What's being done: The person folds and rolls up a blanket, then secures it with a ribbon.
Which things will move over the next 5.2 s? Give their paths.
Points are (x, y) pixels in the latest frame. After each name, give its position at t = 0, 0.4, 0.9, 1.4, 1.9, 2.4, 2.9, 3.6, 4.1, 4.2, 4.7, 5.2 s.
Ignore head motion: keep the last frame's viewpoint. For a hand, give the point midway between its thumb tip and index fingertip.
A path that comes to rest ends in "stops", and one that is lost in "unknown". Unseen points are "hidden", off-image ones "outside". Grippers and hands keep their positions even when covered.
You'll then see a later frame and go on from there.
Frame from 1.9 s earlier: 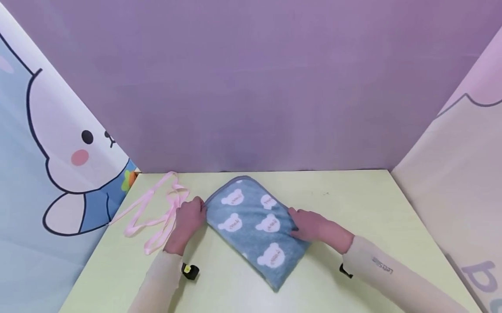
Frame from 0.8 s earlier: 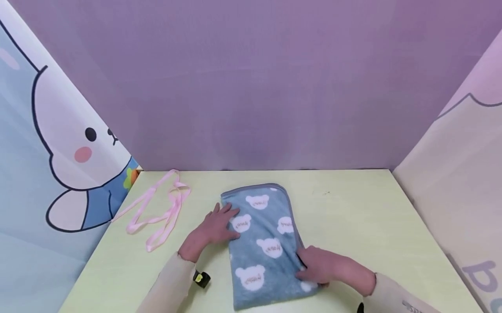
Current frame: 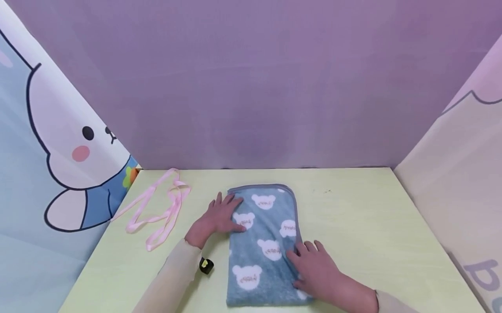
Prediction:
blue bear-print blanket: (266, 243) (266, 244) (267, 244) (267, 242) (267, 243) (267, 243) (267, 243) (267, 242) (269, 249) (271, 251) (273, 244) (276, 224)
left hand: (243, 213) (243, 213) (234, 191) (231, 191) (236, 197) (242, 266) (240, 297) (229, 291) (226, 291) (227, 287) (235, 260) (239, 236)
right hand: (290, 272) (289, 267) (289, 198) (288, 187) (276, 220) (301, 285) (301, 292) (310, 283) (308, 298) (309, 299) (309, 273) (305, 248)

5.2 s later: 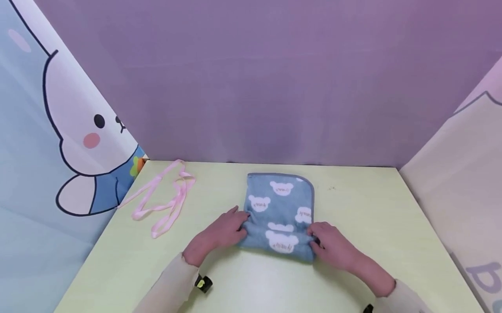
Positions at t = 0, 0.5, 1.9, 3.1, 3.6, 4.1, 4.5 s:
left hand: (243, 229) (236, 238) (248, 237) (249, 213) (255, 218) (256, 226) (252, 219)
right hand: (308, 242) (313, 240) (296, 245) (307, 220) (302, 232) (308, 229) (311, 226)

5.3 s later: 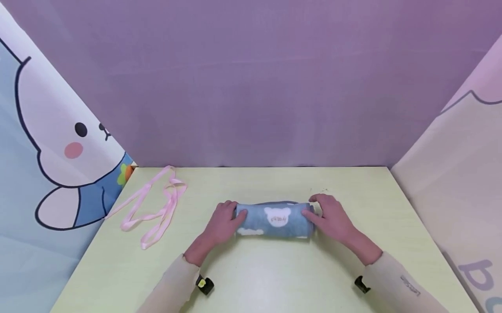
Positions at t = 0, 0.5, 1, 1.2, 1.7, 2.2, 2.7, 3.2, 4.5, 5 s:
blue bear-print blanket: (275, 220) (274, 216) (274, 215) (272, 215) (273, 214) (273, 216) (275, 228) (271, 245) (269, 253) (273, 263)
left hand: (242, 212) (246, 207) (263, 220) (261, 220) (260, 220) (259, 219) (258, 224) (251, 219) (264, 243) (268, 250)
right hand: (304, 210) (297, 208) (282, 208) (276, 212) (281, 215) (282, 216) (286, 228) (284, 257) (278, 279) (281, 291)

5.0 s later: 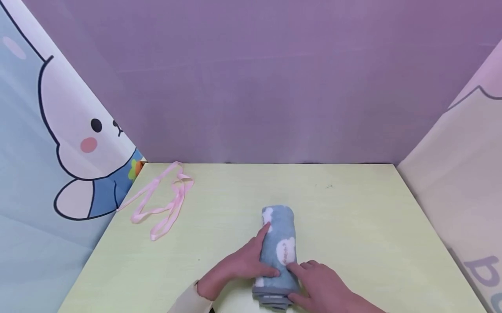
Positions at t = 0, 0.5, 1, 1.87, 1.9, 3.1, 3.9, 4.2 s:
blue bear-print blanket: (278, 256) (277, 242) (276, 236) stops
pink ribbon: (165, 203) (165, 203) (165, 203) (165, 203) (165, 203) (231, 202) (227, 178) (234, 163)
left hand: (273, 243) (270, 232) (262, 225) (175, 208) (175, 209) (234, 188) (201, 189) (190, 183)
right hand: (284, 283) (285, 265) (284, 258) (295, 244) (294, 243) (260, 203) (272, 164) (297, 150)

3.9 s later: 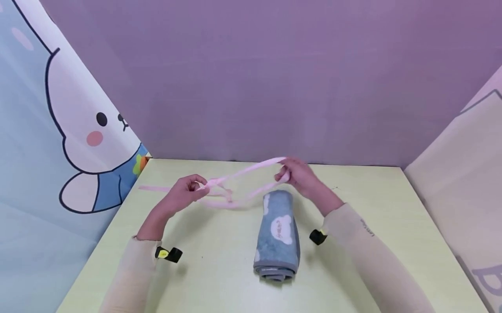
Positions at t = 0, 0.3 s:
pink ribbon: (234, 178) (242, 164)
left hand: (206, 188) (195, 181)
right hand: (279, 165) (305, 151)

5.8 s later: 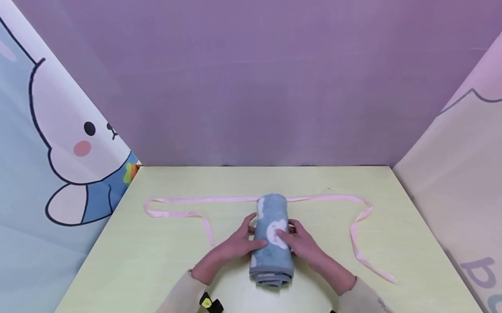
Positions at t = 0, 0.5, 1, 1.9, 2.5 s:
blue bear-print blanket: (272, 239) (273, 243) (274, 225) (275, 200) (271, 205)
left hand: (260, 227) (264, 228) (265, 212) (267, 193) (259, 198)
right hand: (280, 227) (280, 231) (281, 211) (281, 190) (271, 199)

